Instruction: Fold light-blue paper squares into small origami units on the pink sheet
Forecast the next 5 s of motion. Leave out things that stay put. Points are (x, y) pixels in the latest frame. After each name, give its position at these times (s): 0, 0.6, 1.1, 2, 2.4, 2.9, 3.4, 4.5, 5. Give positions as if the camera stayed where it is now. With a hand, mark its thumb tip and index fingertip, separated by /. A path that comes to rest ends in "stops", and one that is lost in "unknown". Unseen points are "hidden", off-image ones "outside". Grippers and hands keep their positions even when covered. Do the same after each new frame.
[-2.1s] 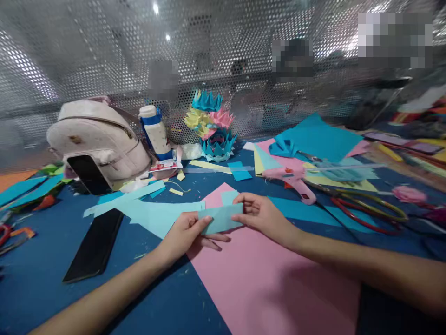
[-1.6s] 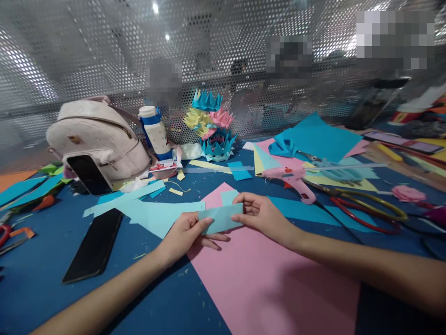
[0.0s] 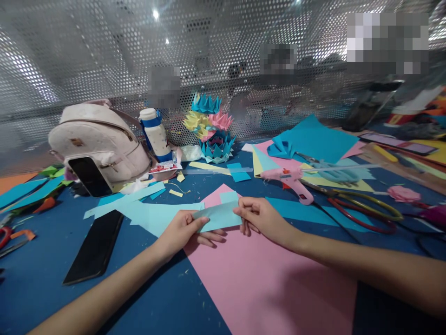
light-blue paper strip: (219, 217) (216, 214) (216, 213) (220, 220) (221, 221) (222, 220) (217, 213) (217, 225) (244, 274)
left hand: (214, 216)/(218, 223) (211, 212)/(220, 220) (212, 214)/(221, 223) (216, 220)/(221, 227) (216, 219)/(221, 225) (216, 219)/(221, 226) (211, 213)/(219, 222) (216, 219)/(211, 216) (229, 247)/(229, 239)
right hand: (231, 210)/(244, 219) (231, 209)/(236, 211) (231, 207)/(238, 215) (231, 213)/(241, 215) (234, 204)/(242, 215) (237, 201)/(243, 214) (231, 210)/(245, 224) (239, 227)/(230, 220) (235, 266)/(235, 268)

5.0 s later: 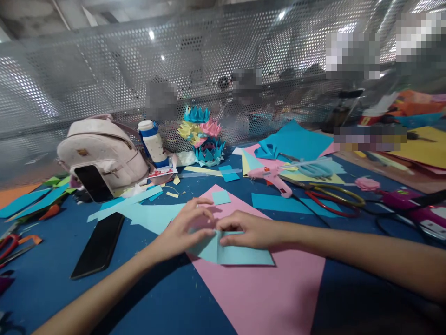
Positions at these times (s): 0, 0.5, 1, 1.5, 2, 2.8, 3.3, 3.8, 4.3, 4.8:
light-blue paper strip: (226, 250) (227, 251) (227, 248) (225, 249) (224, 248) (225, 249) (226, 247) (216, 235) (217, 233) (196, 237)
left hand: (214, 230)/(215, 224) (220, 234)/(214, 246) (217, 232)/(215, 243) (217, 231)/(217, 233) (216, 231)/(216, 233) (217, 234)/(215, 244) (217, 233)/(215, 243) (206, 220)/(194, 232) (206, 220)/(194, 234) (200, 218)/(191, 233)
right hand: (219, 243)/(220, 247) (219, 236)/(222, 248) (219, 233)/(225, 243) (221, 233)/(233, 241) (222, 233)/(228, 238) (222, 236)/(226, 241) (220, 234)/(225, 240) (218, 225)/(230, 228) (217, 222)/(233, 225) (220, 219)/(234, 220)

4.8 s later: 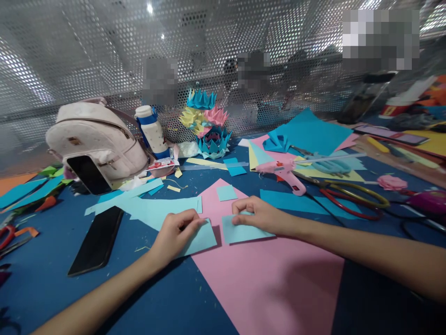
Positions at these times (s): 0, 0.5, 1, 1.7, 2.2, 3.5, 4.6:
light-blue paper strip: (201, 239) (202, 220) (219, 238) (220, 224) (218, 220) (221, 227) (221, 227)
light-blue paper half-strip: (245, 229) (234, 212) (228, 211) (218, 208) stops
left hand: (205, 218)/(195, 233) (201, 206)/(201, 204) (220, 225)/(225, 238) (225, 227)/(213, 217) (223, 223)/(212, 220) stops
right hand: (228, 221)/(243, 221) (232, 202)/(224, 193) (223, 234)/(220, 227) (223, 225)/(221, 216) (222, 224)/(223, 213) (224, 219)/(233, 227) (220, 222)/(239, 230)

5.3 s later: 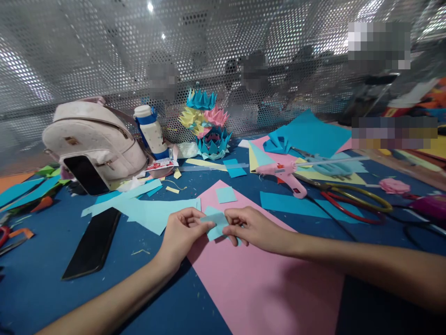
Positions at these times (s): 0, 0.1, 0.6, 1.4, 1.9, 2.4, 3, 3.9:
light-blue paper strip: (215, 226) (216, 226) (223, 231) (226, 236) (224, 231) (219, 226) (217, 232) (220, 222)
left hand: (215, 221)/(206, 222) (217, 222)/(208, 223) (222, 231)/(214, 229) (224, 235)/(218, 232) (221, 230)/(213, 227) (218, 223)/(209, 221) (217, 219)/(205, 224) (218, 222)/(218, 222)
right hand: (222, 229)/(235, 233) (222, 231)/(236, 234) (222, 233)/(236, 244) (225, 221)/(235, 230) (224, 229)/(245, 237) (226, 225)/(240, 236) (226, 232)/(231, 230) (224, 229)/(225, 233)

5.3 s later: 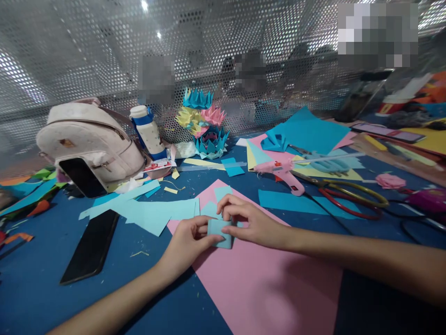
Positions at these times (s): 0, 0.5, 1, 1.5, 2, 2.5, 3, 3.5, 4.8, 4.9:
light-blue paper strip: (220, 233) (217, 227) (218, 226) (217, 227) (218, 227) (216, 224) (214, 224) (214, 222) (219, 222) (220, 222)
left hand: (226, 236)/(226, 228) (222, 228)/(220, 225) (221, 229)/(222, 223) (220, 228)/(221, 222) (220, 224)/(216, 237) (220, 222)/(215, 232) (216, 220)/(210, 232) (216, 219)/(214, 227) (223, 225)/(209, 235) (224, 226)/(209, 236)
right hand: (223, 231)/(231, 230) (220, 233)/(224, 221) (219, 230)/(227, 223) (220, 228)/(227, 222) (222, 221)/(228, 219) (221, 222)/(230, 223) (221, 229)/(234, 231) (221, 230)/(235, 230) (219, 227)/(232, 225) (220, 225)/(233, 225)

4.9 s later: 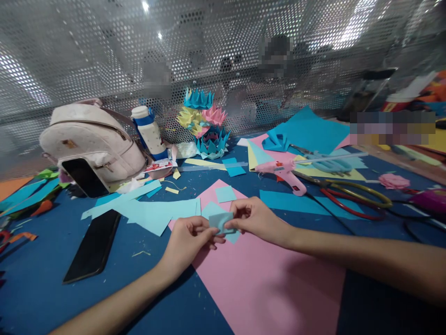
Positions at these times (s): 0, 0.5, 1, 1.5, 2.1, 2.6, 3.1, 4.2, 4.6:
light-blue paper strip: (221, 222) (222, 227) (220, 223) (226, 233) (217, 221) (221, 241) (223, 246) (226, 246) (229, 248)
left hand: (225, 227)/(210, 236) (225, 230)/(213, 239) (226, 225)/(219, 231) (229, 239)/(215, 226) (211, 217)/(199, 222) (224, 233)/(218, 219) (220, 232)/(221, 233) (222, 231)/(222, 234) (223, 235)/(219, 246)
right hand: (221, 225)/(234, 225) (223, 216)/(235, 221) (226, 213)/(223, 214) (227, 222)/(220, 218) (223, 217)/(224, 209) (224, 229)/(230, 236) (225, 236)/(227, 240) (226, 234)/(232, 241) (227, 234)/(231, 241)

